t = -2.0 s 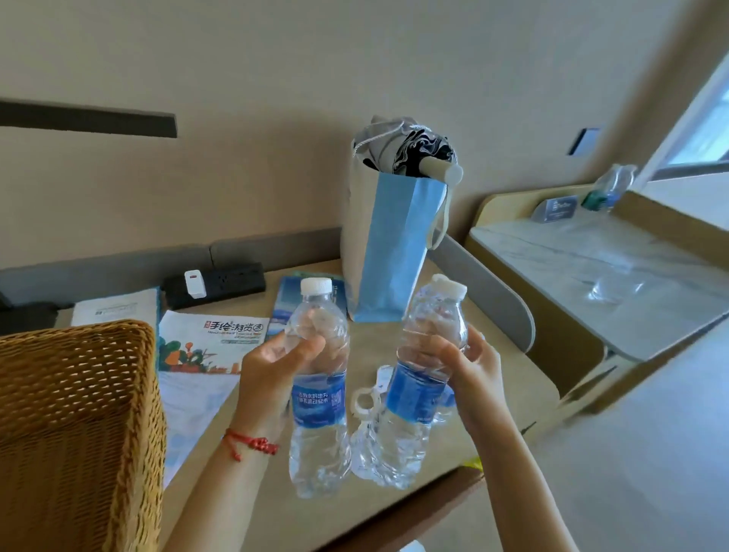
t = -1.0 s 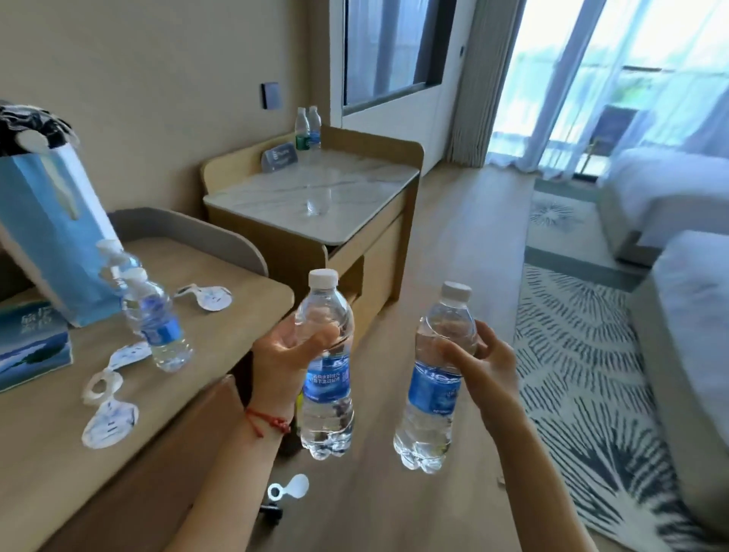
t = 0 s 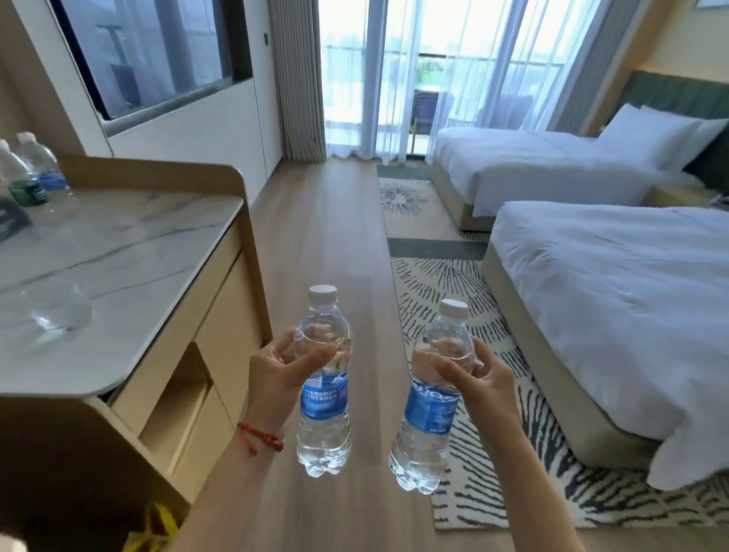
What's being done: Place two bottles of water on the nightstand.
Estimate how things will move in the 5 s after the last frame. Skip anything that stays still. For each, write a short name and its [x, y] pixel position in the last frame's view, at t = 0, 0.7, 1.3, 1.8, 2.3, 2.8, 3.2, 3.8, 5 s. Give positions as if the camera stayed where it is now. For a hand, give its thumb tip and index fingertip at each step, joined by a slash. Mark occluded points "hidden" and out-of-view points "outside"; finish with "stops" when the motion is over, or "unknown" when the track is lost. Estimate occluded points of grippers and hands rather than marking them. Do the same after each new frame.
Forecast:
clear water bottle with blue label: [323, 385] [362, 225] [359, 171] [357, 146] [378, 128] [387, 118] [398, 108] [434, 104] [500, 112]
clear water bottle with blue label: [433, 398] [415, 226] [394, 172] [388, 150] [404, 130] [408, 122] [414, 112] [447, 109] [507, 114]
left hand: [333, 351]/[325, 330] [369, 206]/[361, 200] [362, 159]/[357, 157] [360, 138]/[358, 137] [381, 122]/[378, 121] [392, 112]/[389, 112] [402, 104]/[401, 104] [438, 100]/[438, 100] [506, 108]/[509, 112]
right hand: [428, 367]/[439, 343] [412, 210]/[416, 201] [392, 159]/[396, 156] [387, 141]/[391, 140] [404, 123]/[406, 123] [408, 116]/[411, 115] [415, 106]/[420, 108] [448, 103]/[452, 106] [512, 110]/[516, 113]

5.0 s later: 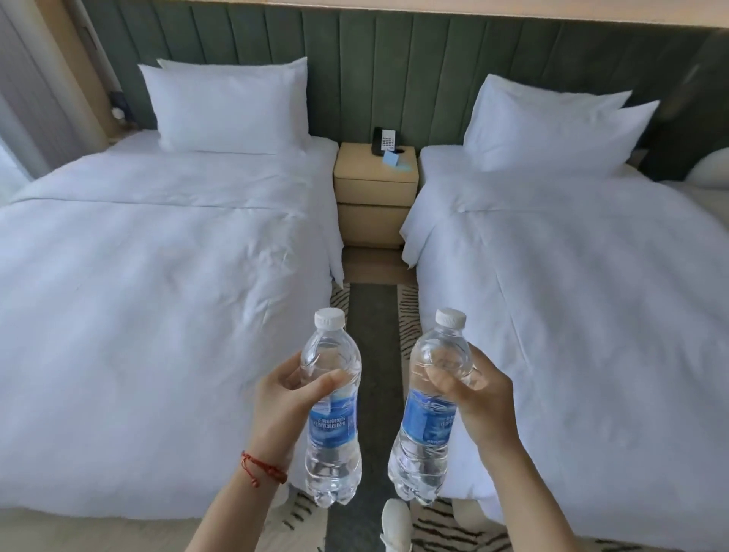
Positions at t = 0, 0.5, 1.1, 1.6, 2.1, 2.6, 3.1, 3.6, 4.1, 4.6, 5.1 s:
clear water bottle with blue label: [331, 411] [400, 236] [365, 149] [374, 116] [378, 91] [360, 85] [356, 92] [360, 108] [359, 111] [357, 116] [357, 118]
clear water bottle with blue label: [431, 410] [460, 242] [405, 158] [405, 118] [405, 99] [380, 88] [375, 97] [374, 108] [373, 115] stops
left hand: [344, 377]/[338, 354] [399, 228]/[388, 229] [366, 149]/[363, 153] [375, 118]/[372, 123] [379, 98]/[375, 101] [362, 93]/[360, 93] [359, 106]/[353, 100] [363, 122]/[355, 122] [361, 129]/[354, 125] [360, 135]/[353, 132] [361, 137]/[353, 133]
right hand: [429, 372]/[434, 357] [454, 232]/[459, 228] [408, 157]/[411, 154] [407, 119]/[408, 119] [405, 105]/[408, 102] [381, 95]/[385, 92] [373, 103]/[380, 105] [372, 119]/[378, 118] [368, 129]/[374, 126] [368, 135]/[373, 126] [368, 137]/[372, 128]

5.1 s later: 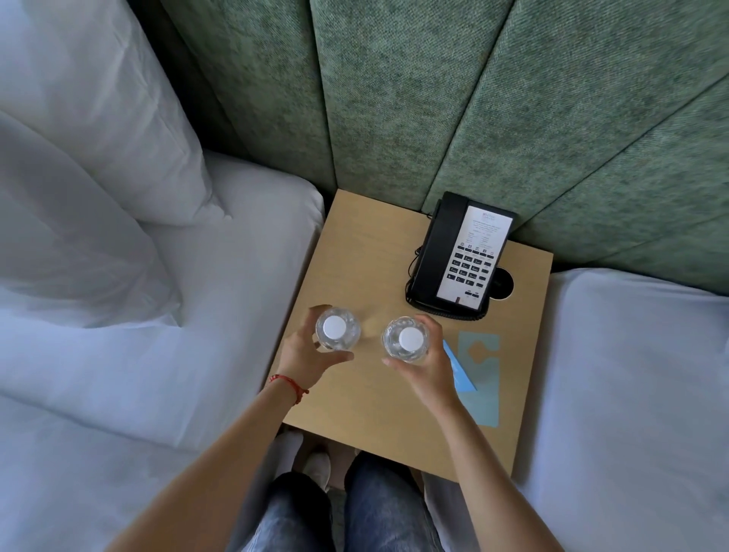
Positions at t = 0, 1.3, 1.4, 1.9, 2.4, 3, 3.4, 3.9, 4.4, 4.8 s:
clear water bottle with blue label: [338, 330] [292, 443] [292, 443] hidden hidden hidden hidden hidden hidden hidden
clear water bottle with blue label: [407, 339] [365, 455] [365, 455] hidden hidden hidden hidden hidden hidden hidden
left hand: [353, 357]/[335, 311] outside outside outside outside unknown
right hand: [383, 361]/[410, 320] outside outside outside outside unknown

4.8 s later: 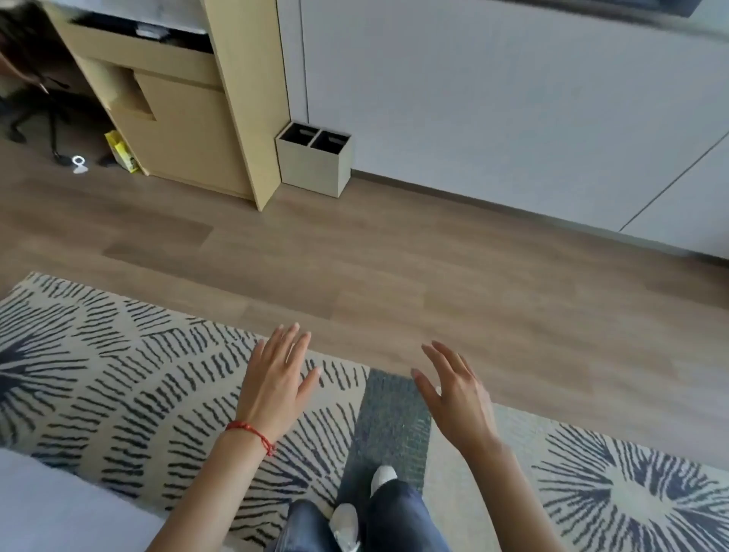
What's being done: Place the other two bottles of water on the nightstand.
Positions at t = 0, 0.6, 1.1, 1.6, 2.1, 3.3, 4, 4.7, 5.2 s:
left hand: [323, 360]/[305, 329] [243, 214]/[220, 202] [149, 162]/[126, 178] [10, 111]/[2, 136] outside outside outside outside outside
right hand: [414, 370]/[422, 344] [310, 198]/[310, 187] [206, 164]/[203, 158] [93, 127]/[90, 120] [17, 83]/[18, 81] outside outside outside outside

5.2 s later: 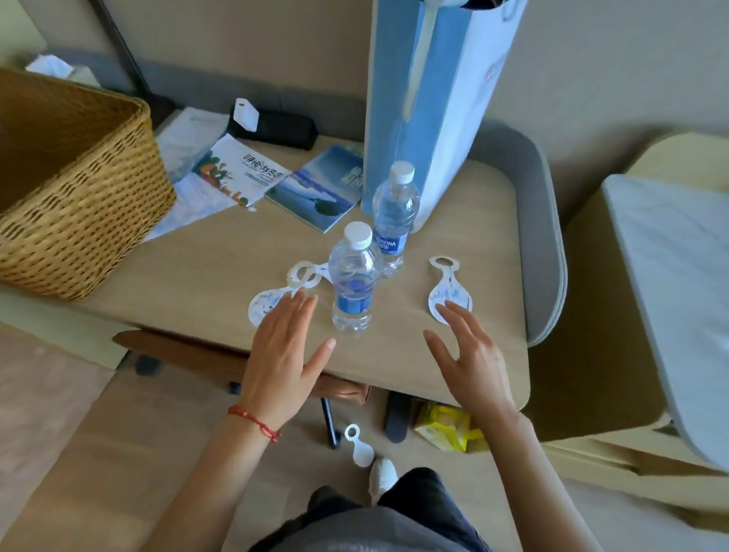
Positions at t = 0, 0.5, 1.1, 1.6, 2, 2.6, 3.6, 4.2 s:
clear water bottle with blue label: [354, 281] [354, 281] [354, 280] [345, 276] [328, 256] [374, 340] outside outside
clear water bottle with dark blue label: [393, 222] [393, 222] [392, 225] [404, 232] [424, 269] [484, 457] hidden hidden
left hand: [337, 330]/[315, 302] [366, 282]/[335, 242] [379, 276]/[347, 237] [369, 268]/[345, 236] [334, 232]/[330, 216] [382, 323]/[398, 300] unknown
right hand: [426, 333]/[436, 307] [409, 220]/[422, 196] [381, 213]/[397, 184] [397, 214]/[407, 194] [416, 248]/[428, 225] [492, 438]/[534, 426] unknown

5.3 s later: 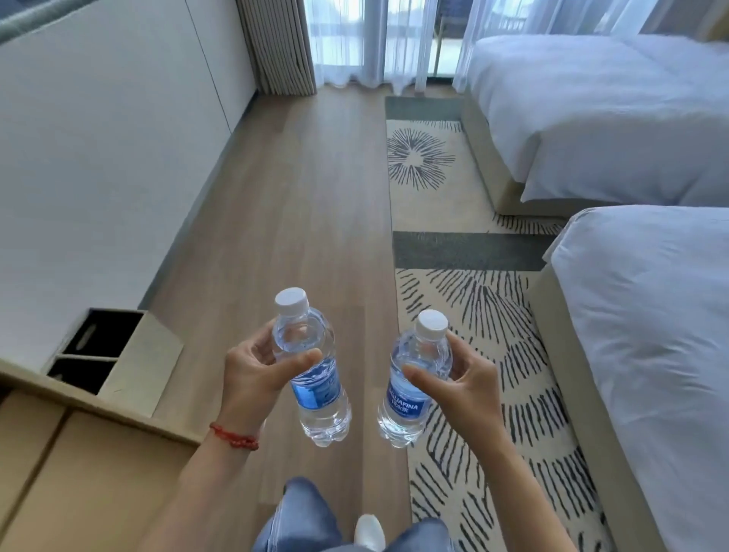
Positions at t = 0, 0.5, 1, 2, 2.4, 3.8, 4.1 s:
clear water bottle with blue label: [312, 371] [336, 193] [379, 119] [503, 64] [552, 55] outside outside
clear water bottle with dark blue label: [412, 381] [400, 203] [431, 129] [533, 77] [579, 64] outside outside
left hand: [325, 364]/[309, 322] [343, 185]/[337, 169] [384, 113]/[383, 105] [511, 60]/[513, 59] [560, 53]/[566, 51] outside outside
right hand: [401, 373]/[415, 335] [397, 194]/[407, 184] [432, 120]/[441, 117] [535, 71]/[545, 72] [581, 59]/[593, 61] outside outside

